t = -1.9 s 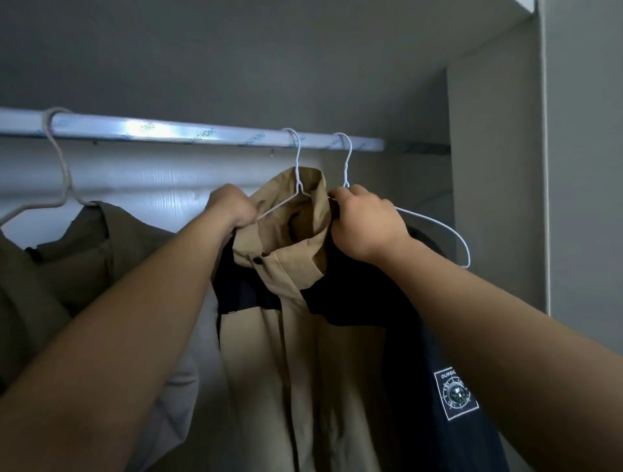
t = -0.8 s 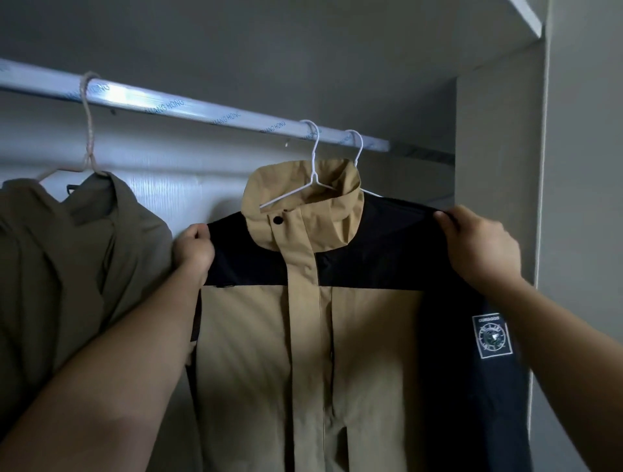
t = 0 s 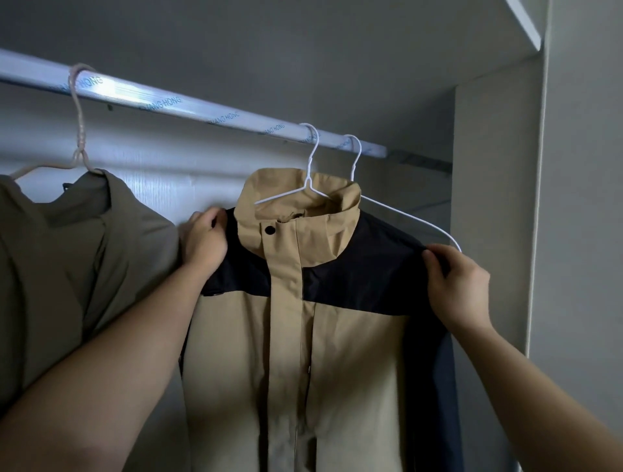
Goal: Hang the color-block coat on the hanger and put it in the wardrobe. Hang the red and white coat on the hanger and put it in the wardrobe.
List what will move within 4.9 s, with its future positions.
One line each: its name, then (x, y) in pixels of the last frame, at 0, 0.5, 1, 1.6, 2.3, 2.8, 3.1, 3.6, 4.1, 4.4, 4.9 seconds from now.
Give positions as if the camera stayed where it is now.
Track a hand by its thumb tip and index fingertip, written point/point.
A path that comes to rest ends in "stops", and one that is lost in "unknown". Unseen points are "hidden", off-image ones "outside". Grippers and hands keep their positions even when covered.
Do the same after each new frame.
tan and black color-block coat: (307, 326) (308, 318) (311, 316) (325, 331) (250, 386) (194, 425) (161, 438) (186, 332) stops
white wire hanger: (309, 187) (311, 185) (310, 187) (297, 159) (155, 132) (71, 119) (47, 116) (81, 143) (111, 166) (111, 166) hidden
white wire hanger: (375, 202) (375, 202) (375, 202) (375, 202) (375, 202) (375, 202) (375, 202) (375, 202) (363, 226) (375, 196) (484, 311)
left hand: (219, 214)/(229, 221) (222, 213)/(232, 224) (221, 215)/(228, 225) (294, 162)/(304, 172) (157, 152)/(171, 147) (74, 137)/(99, 142) (48, 121)/(83, 134) (181, 125)/(180, 96) (378, 266)/(372, 270) (352, 241)/(345, 250) (448, 321)/(460, 333)
right hand: (430, 254)/(423, 252) (384, 219)/(388, 219) (377, 211)/(382, 229) (369, 233)/(365, 247) (223, 224)/(254, 269) (148, 235)/(184, 285) (117, 240)/(154, 294) (360, 220)/(363, 227) (414, 237)/(408, 229) (422, 217)/(415, 214) (576, 312)/(585, 338)

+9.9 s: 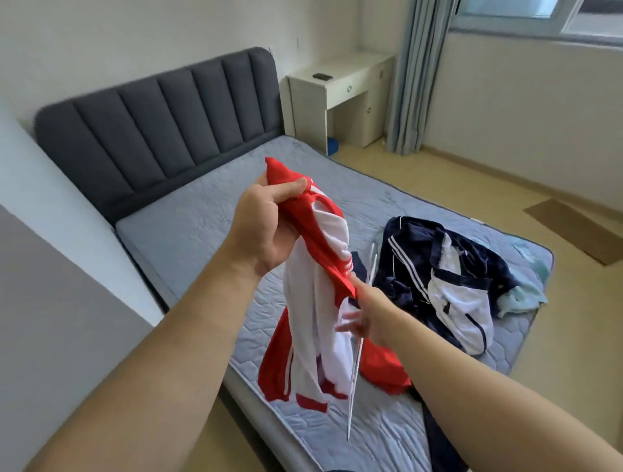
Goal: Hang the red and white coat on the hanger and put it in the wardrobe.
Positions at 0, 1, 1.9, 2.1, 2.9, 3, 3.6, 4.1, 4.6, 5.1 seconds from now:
white wire hanger: (360, 326) (409, 273) (349, 229) (343, 226) (370, 229) (337, 245) (284, 234) (264, 252) (340, 275) (322, 321)
red and white coat: (313, 292) (318, 316) (314, 341) (313, 350) (301, 327) (287, 338) (265, 379) (297, 333) (301, 329) (251, 347)
left hand: (309, 186)/(304, 179) (264, 294)/(282, 279) (274, 303)/(301, 297) (300, 329)/(319, 309) (285, 245)/(289, 253) (299, 248)/(300, 254) (238, 314)/(261, 306) (263, 287)/(250, 296) (264, 258)/(258, 271) (187, 255)/(190, 269)
right hand: (339, 279)/(339, 298) (392, 249)/(390, 252) (327, 228)/(336, 225) (328, 227)/(336, 227) (344, 258)/(369, 253) (319, 285)/(330, 267) (283, 261)/(286, 241) (261, 254)/(271, 254) (311, 270)/(325, 273) (292, 279)/(297, 301)

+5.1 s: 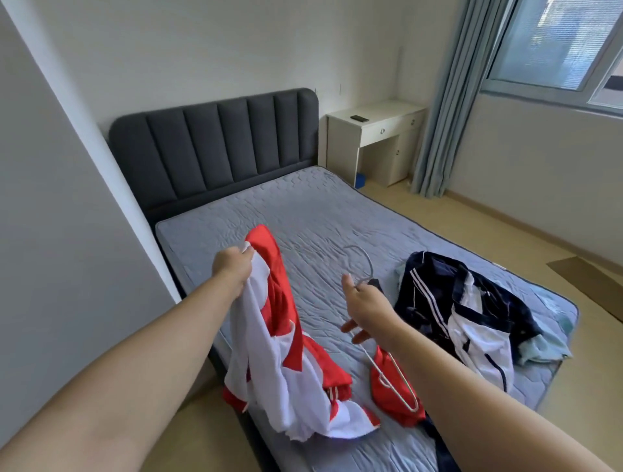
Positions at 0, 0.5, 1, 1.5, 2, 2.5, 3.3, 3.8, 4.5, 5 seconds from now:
white wire hanger: (365, 316) (321, 317) (321, 297) (314, 280) (300, 266) (239, 261) (169, 269) (121, 316) hidden hidden
red and white coat: (280, 346) (282, 328) (306, 322) (297, 315) (275, 306) (262, 312) (212, 311) (212, 381) outside hidden
left hand: (249, 246)/(246, 260) (296, 253)/(299, 254) (299, 281)/(296, 262) (304, 258)/(311, 247) (314, 236)/(299, 238) (247, 232)/(238, 237) (175, 238)/(165, 263) (151, 293)/(154, 314) outside unknown
right hand: (343, 275)/(343, 296) (329, 294)/(330, 301) (337, 267)/(329, 273) (328, 267)/(310, 268) (298, 328)/(305, 322) (315, 258)/(318, 273) (270, 239)/(284, 258) (208, 336)/(194, 342) outside unknown

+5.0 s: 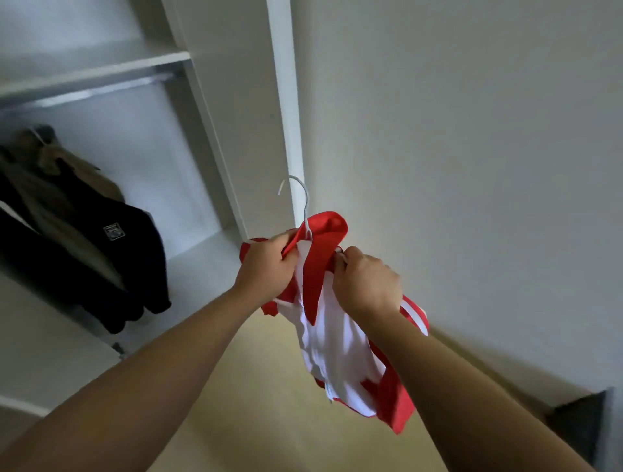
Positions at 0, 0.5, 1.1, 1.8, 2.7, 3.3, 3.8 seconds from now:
white wire hanger: (308, 229) (195, 152) (146, 115) (144, 96) (148, 111) hidden hidden
red and white coat: (333, 316) (215, 214) (164, 166) (173, 160) (176, 163) (176, 163) (178, 187)
left hand: (295, 246)/(303, 235) (189, 176)/(195, 160) (142, 126)/(148, 122) (143, 106)/(147, 102) (161, 167)/(157, 161) (179, 232)/(179, 235) (190, 228)/(189, 229)
right hand: (340, 249)/(347, 269) (222, 168)/(229, 179) (170, 125)/(174, 132) (164, 108)/(165, 108) (178, 172)/(179, 165) (196, 242)/(201, 245) (204, 227)/(203, 228)

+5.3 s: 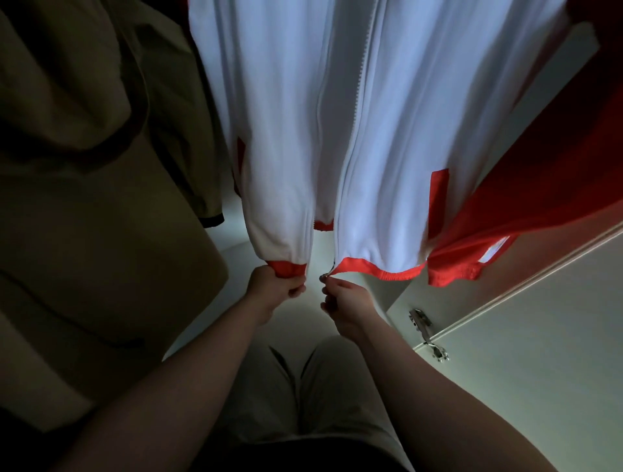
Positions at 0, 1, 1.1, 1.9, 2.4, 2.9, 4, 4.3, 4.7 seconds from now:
red and white coat: (365, 131) (354, 138) (353, 139) (345, 150) (350, 153) (355, 149) (346, 155) (345, 155) (354, 137)
left hand: (304, 278)/(297, 278) (311, 255)/(300, 255) (310, 257)/(297, 257) (307, 252)/(297, 258) (306, 252)/(294, 256) (308, 255)/(294, 256) (296, 260)/(282, 268) (284, 260)/(281, 265) (295, 250)/(260, 234)
right hand: (322, 283)/(318, 281) (307, 261)/(308, 261) (306, 262)/(307, 264) (302, 271)/(305, 271) (304, 270)/(304, 270) (305, 266)/(304, 266) (295, 269)/(295, 274) (305, 261)/(300, 255) (310, 227)/(308, 231)

